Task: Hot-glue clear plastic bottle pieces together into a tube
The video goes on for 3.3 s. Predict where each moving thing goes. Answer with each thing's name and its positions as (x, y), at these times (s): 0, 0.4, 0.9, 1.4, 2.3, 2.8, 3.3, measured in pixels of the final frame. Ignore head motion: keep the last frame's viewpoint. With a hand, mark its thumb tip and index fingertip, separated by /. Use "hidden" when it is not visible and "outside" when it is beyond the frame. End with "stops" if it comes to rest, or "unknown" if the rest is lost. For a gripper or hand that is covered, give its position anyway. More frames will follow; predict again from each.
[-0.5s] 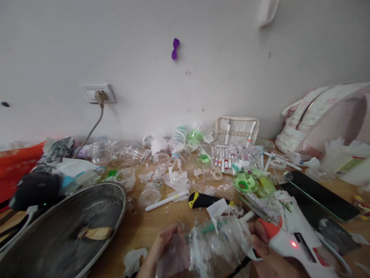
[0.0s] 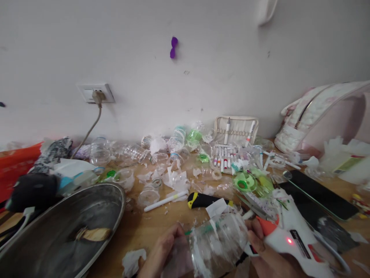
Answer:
clear plastic bottle tube: (208, 247) (204, 239) (201, 234) (203, 238) (204, 238) (204, 242) (205, 250)
left hand: (173, 233)/(184, 250) (172, 239)/(173, 220) (169, 241)/(170, 220) (169, 236)/(172, 220) (171, 235)/(173, 224) (181, 255)/(177, 241) outside/(199, 225)

